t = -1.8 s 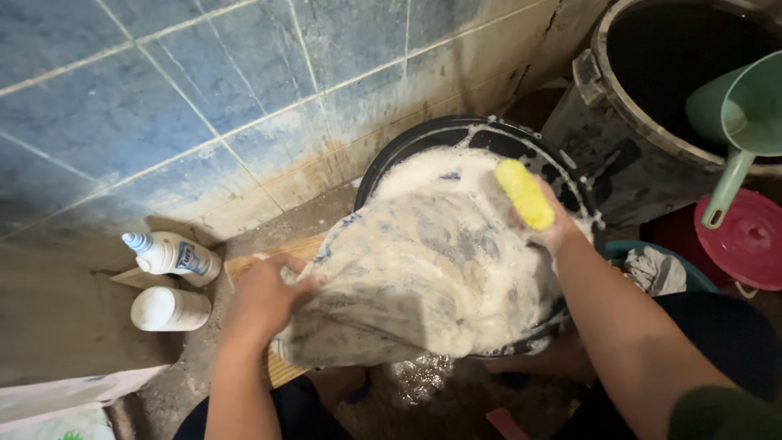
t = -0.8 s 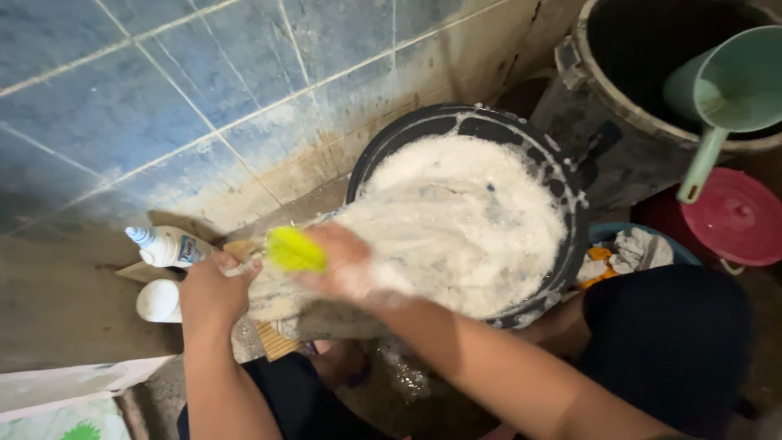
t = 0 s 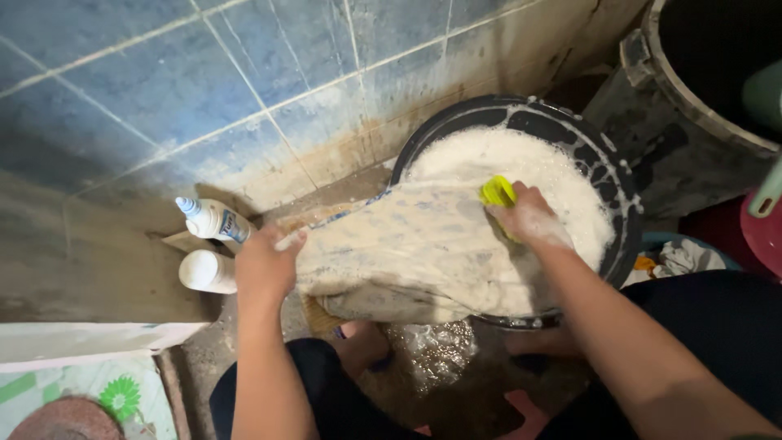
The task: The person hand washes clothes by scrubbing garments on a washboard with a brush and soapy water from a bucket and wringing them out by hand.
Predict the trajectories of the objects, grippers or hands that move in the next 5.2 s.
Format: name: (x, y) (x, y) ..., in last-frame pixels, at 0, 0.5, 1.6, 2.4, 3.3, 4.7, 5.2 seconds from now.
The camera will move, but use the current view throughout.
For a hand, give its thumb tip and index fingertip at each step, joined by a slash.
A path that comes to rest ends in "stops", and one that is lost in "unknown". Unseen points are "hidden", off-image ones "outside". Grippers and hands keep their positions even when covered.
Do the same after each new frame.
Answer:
yellow scrub brush: (501, 202) (477, 192) (496, 283) (545, 182) (502, 200) (375, 227) (553, 218)
soapy grey shirt with blue trim: (409, 254) (405, 252) (433, 245) (448, 255) (426, 255) (431, 254) (432, 248)
left hand: (300, 236)/(281, 237) (297, 236)/(281, 245) (378, 209)/(369, 193) (348, 262)/(318, 245) (323, 248)/(311, 229) (318, 256)/(307, 241) (379, 230)/(364, 208)
right hand: (464, 203)/(482, 181) (454, 200)/(472, 179) (499, 304)/(489, 263) (533, 189)/(554, 168) (480, 212)/(502, 180) (384, 242)/(392, 196) (542, 214)/(547, 215)

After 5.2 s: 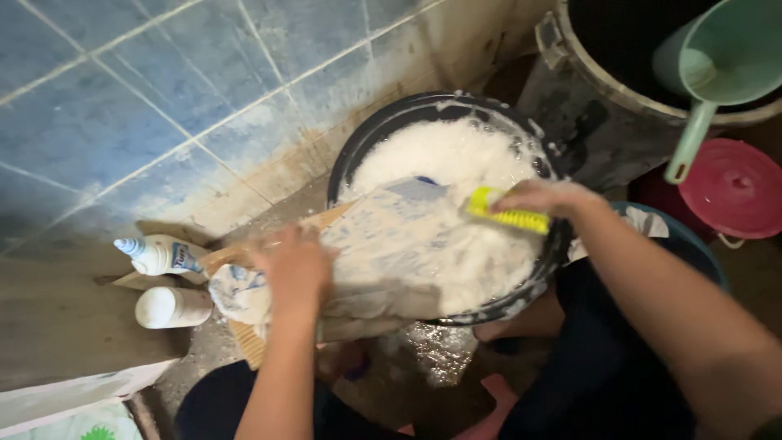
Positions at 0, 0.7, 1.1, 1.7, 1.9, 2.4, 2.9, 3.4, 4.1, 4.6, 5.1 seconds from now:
yellow scrub brush: (507, 213) (530, 128) (465, 184) (465, 186) (345, 246) (489, 198) (481, 235) (465, 226) (506, 255) (473, 203) (460, 213)
soapy grey shirt with blue trim: (385, 259) (418, 231) (386, 252) (368, 259) (369, 261) (388, 255) (391, 263) (391, 264) (379, 274) (380, 271) (374, 270)
left hand: (330, 249)/(313, 229) (356, 196)/(344, 196) (255, 247)/(239, 240) (233, 289)/(221, 290) (239, 285)/(226, 291) (254, 267)/(231, 260) (311, 284)/(283, 271) (296, 296)/(291, 258) (280, 254)/(275, 254) (318, 240)/(302, 230) (275, 260)/(259, 253)
right hand: (494, 210)/(503, 210) (525, 123)/(512, 139) (450, 190)/(461, 167) (438, 209)/(453, 185) (364, 252)/(376, 213) (478, 198)/(487, 189) (478, 241)/(468, 222) (457, 237)/(462, 208) (490, 252)/(503, 235) (448, 210)/(470, 187) (437, 218)/(453, 188)

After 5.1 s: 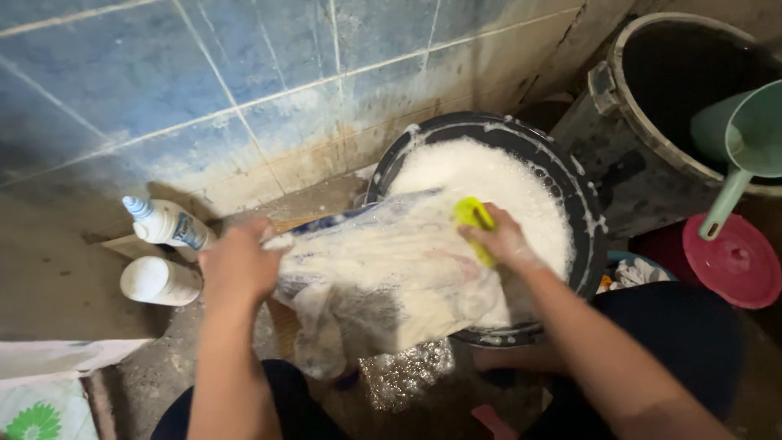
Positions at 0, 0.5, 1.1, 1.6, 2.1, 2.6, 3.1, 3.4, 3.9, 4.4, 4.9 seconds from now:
yellow scrub brush: (478, 229) (461, 220) (489, 231) (476, 227) (504, 255) (594, 166) (628, 145) (533, 254) (520, 199) (417, 255) (439, 228)
soapy grey shirt with blue trim: (391, 271) (381, 271) (387, 269) (386, 271) (425, 267) (519, 236) (488, 219) (408, 261) (417, 260) (389, 279) (391, 274)
left hand: (290, 244)/(272, 233) (292, 226)/(272, 215) (291, 208)/(278, 207) (294, 203)/(279, 196) (363, 296)/(366, 259) (514, 229)/(505, 217) (293, 174)/(284, 155) (259, 286)/(255, 256) (343, 243)/(341, 236) (341, 310)/(331, 254) (325, 303)/(326, 261)
right hand: (455, 230)/(472, 203) (444, 227)/(470, 201) (465, 229)/(480, 209) (459, 239)/(482, 214) (494, 244)/(498, 258) (614, 147)/(581, 146) (652, 136)/(613, 123) (533, 252)/(518, 238) (511, 212)/(531, 191) (411, 282)/(426, 240) (418, 255)/(436, 227)

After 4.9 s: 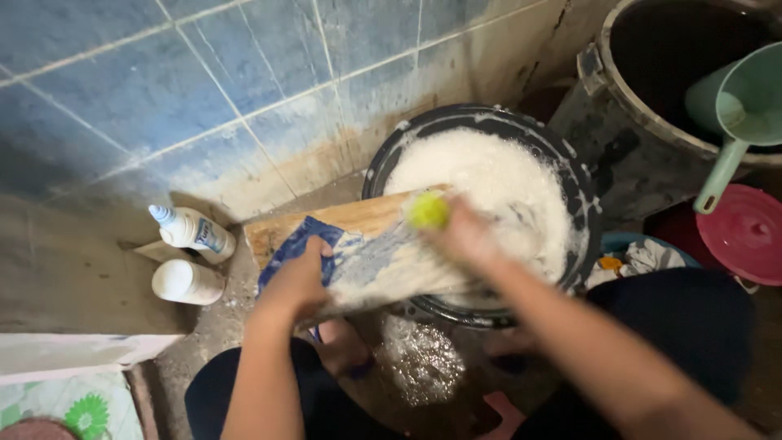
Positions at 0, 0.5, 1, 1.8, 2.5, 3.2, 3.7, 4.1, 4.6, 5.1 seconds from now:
yellow scrub brush: (429, 213) (438, 215) (528, 237) (579, 93) (465, 271) (449, 218) (480, 189) (467, 191) (477, 213) (514, 269)
soapy grey shirt with blue trim: (385, 259) (394, 258) (425, 245) (471, 179) (455, 218) (423, 242) (432, 235) (427, 234) (424, 239) (449, 242)
left hand: (323, 288)/(324, 249) (331, 288)/(330, 253) (405, 261)/(400, 238) (352, 243)/(341, 237) (404, 235)/(382, 229) (348, 227)/(332, 216) (345, 240)/(340, 238) (344, 259)/(330, 239) (344, 261)/(333, 237) (403, 230)/(405, 220)
right hand: (409, 239)/(427, 213) (424, 241)/(449, 219) (515, 226)/(522, 231) (587, 92)/(562, 87) (483, 289)/(465, 255) (434, 226)/(445, 196) (459, 196)/(486, 177) (455, 200)/(481, 178) (466, 219)/(489, 196) (499, 271)/(511, 267)

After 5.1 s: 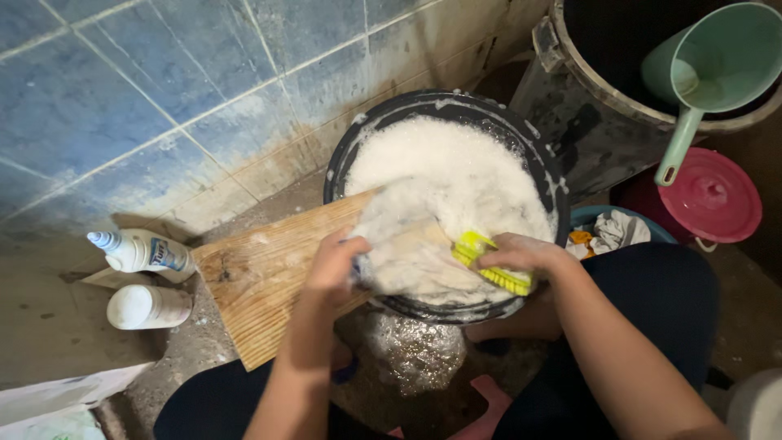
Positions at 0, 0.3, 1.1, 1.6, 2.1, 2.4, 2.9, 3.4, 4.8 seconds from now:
yellow scrub brush: (491, 263) (493, 263) (336, 251) (446, 199) (446, 202) (318, 256) (331, 254) (510, 182) (499, 214)
soapy grey shirt with blue trim: (422, 244) (417, 254) (418, 249) (376, 250) (373, 250) (406, 237) (412, 241) (398, 240) (397, 231)
left hand: (371, 240)/(372, 228) (322, 217)/(345, 224) (271, 261)/(262, 248) (248, 278)/(238, 273) (245, 281)/(238, 280) (248, 274)/(238, 275) (253, 276)/(244, 277) (286, 268)/(264, 248) (212, 288)/(211, 273)
right hand: (476, 267)/(489, 260) (479, 271)/(495, 247) (324, 281)/(333, 222) (423, 215)/(439, 193) (429, 214)/(450, 196) (321, 288)/(330, 239) (332, 280)/(341, 230) (496, 193)/(519, 176) (485, 214)/(478, 194)

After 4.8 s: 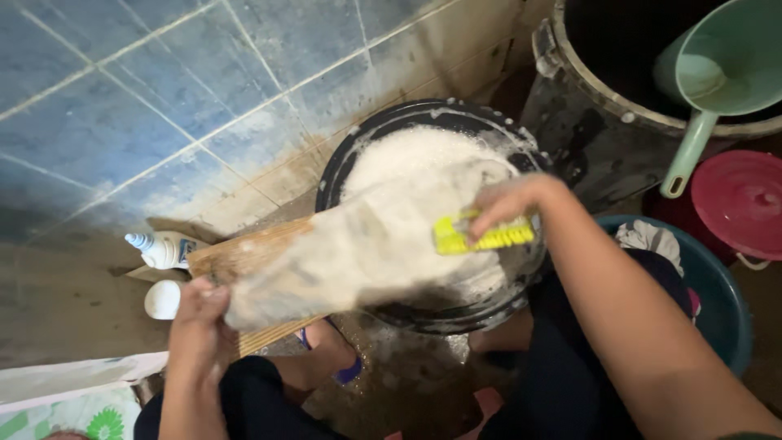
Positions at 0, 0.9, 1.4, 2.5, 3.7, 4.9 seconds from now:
yellow scrub brush: (484, 232) (431, 208) (407, 227) (522, 214) (456, 285) (408, 242)
soapy grey shirt with blue trim: (379, 244) (384, 258) (375, 262) (424, 232) (418, 248) (402, 244)
left hand: (209, 288)/(211, 275) (282, 306)/(280, 306) (282, 314)/(282, 310) (350, 187)/(366, 178) (319, 282)/(306, 255) (298, 255)/(286, 263)
right hand: (465, 232)/(468, 211) (411, 234)/(441, 208) (396, 247)/(423, 221) (533, 216)/(499, 201) (467, 301)/(474, 286) (396, 256)/(422, 249)

